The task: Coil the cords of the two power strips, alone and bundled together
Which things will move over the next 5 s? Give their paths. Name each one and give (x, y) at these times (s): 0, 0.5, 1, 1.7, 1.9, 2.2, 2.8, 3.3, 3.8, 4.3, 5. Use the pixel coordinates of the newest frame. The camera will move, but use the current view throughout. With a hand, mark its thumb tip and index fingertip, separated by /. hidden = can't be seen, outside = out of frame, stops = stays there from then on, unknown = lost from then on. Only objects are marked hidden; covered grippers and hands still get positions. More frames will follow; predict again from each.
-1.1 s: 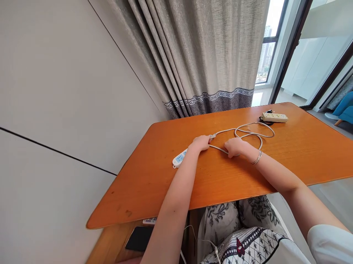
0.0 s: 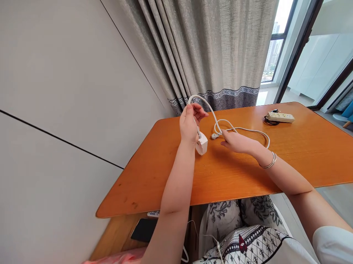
white power strip with blue sockets and white cord: (201, 143) (210, 148) (210, 156) (227, 159) (223, 150) (220, 148) (206, 136) (213, 150) (223, 162) (219, 162) (223, 166)
left hand: (186, 97)/(198, 108) (217, 112)/(224, 124) (226, 120)/(225, 139) (210, 109)/(210, 124) (190, 105)/(194, 120) (189, 101)/(204, 114) (178, 101)/(194, 112) (221, 115)/(217, 127) (223, 115)/(221, 130) (234, 120)/(225, 135) (221, 114)/(219, 131)
right hand: (222, 144)/(221, 138) (219, 144)/(218, 145) (222, 135)/(224, 127) (237, 109)/(223, 112) (224, 119)/(217, 116) (224, 144)/(216, 132) (224, 130)/(218, 129) (225, 133)/(220, 133) (232, 129)/(223, 117) (231, 128)/(229, 130) (244, 117)/(239, 129)

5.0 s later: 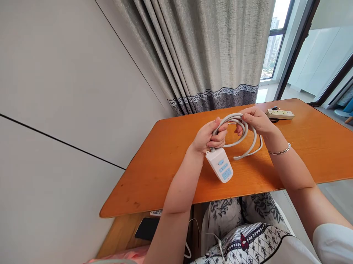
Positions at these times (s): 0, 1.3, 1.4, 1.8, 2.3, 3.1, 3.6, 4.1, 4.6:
white power strip with blue sockets and white cord: (220, 164) (221, 153) (218, 149) (214, 147) (200, 132) (205, 144) (212, 151) (218, 161) (218, 164)
left hand: (219, 113)/(217, 130) (180, 98)/(201, 114) (169, 96)/(191, 114) (165, 97)/(190, 111) (179, 109)/(176, 86) (178, 101)/(189, 89) (223, 117)/(226, 124) (221, 112)/(225, 135) (187, 104)/(200, 124)
right hand: (242, 115)/(237, 127) (216, 128)/(210, 116) (220, 125)/(217, 107) (224, 135)/(211, 120) (225, 142)/(214, 133) (219, 142)/(215, 139) (223, 128)/(225, 124) (234, 116)/(226, 113) (232, 108)/(224, 120)

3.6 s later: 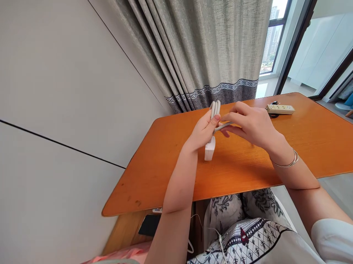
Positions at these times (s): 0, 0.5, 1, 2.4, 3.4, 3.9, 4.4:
white power strip with blue sockets and white cord: (210, 149) (216, 159) (216, 162) (199, 135) (217, 166) (203, 138) (212, 146)
left hand: (220, 113)/(224, 120) (218, 108)/(223, 132) (183, 101)/(197, 122) (181, 98)/(189, 100) (202, 109)/(212, 129) (156, 93)/(175, 111) (214, 110)/(216, 116)
right hand: (221, 125)/(222, 121) (232, 112)/(224, 109) (229, 104)/(222, 116) (217, 129)/(210, 128) (239, 103)/(225, 117) (222, 140)/(216, 130) (210, 141)/(208, 127)

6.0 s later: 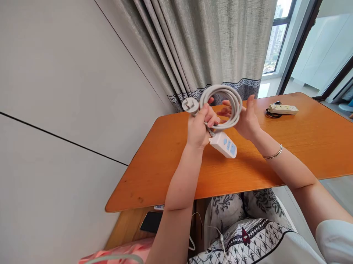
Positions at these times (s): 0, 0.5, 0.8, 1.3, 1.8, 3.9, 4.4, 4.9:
white power strip with blue sockets and white cord: (223, 144) (218, 130) (231, 113) (232, 114) (232, 106) hidden (309, 134) (309, 134)
left hand: (207, 95)/(210, 104) (196, 96)/(192, 101) (210, 103)/(209, 109) (218, 111)/(221, 111) (210, 107)/(220, 109) (220, 116)/(220, 115) (224, 123)/(223, 122) (220, 140)/(217, 135)
right hand: (236, 95)/(217, 113) (224, 140)/(219, 127) (232, 118)/(234, 85) (234, 109)/(231, 109) (233, 102)/(237, 103) unknown

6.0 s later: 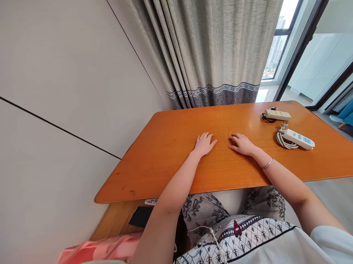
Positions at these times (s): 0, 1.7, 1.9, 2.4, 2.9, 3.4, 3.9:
white power strip with blue sockets and white cord: (298, 139) (295, 141) (285, 143) (247, 140) (244, 141) (244, 138) (260, 126)
left hand: (216, 140)/(213, 135) (217, 142)/(214, 136) (221, 143)/(220, 135) (230, 151)/(240, 147) (207, 127)/(208, 131) (180, 131)/(181, 130) (143, 127)/(144, 126)
right hand: (229, 147)/(228, 138) (286, 139)/(288, 134) (275, 141)/(281, 137) (239, 133)/(242, 138) (241, 132)/(238, 137) (241, 129)/(236, 136) (266, 115)/(258, 117)

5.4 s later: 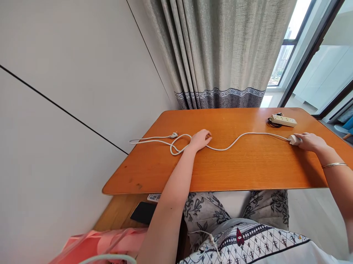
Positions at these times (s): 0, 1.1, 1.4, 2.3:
white power strip with blue sockets and white cord: (298, 140) (307, 138) stops
left hand: (210, 138)/(211, 137) (186, 129)/(189, 126) (219, 134)/(221, 131) (182, 123)/(185, 123)
right hand: (300, 143)/(293, 136) (220, 148)/(217, 146) (221, 148)/(217, 147) (276, 123)/(276, 115)

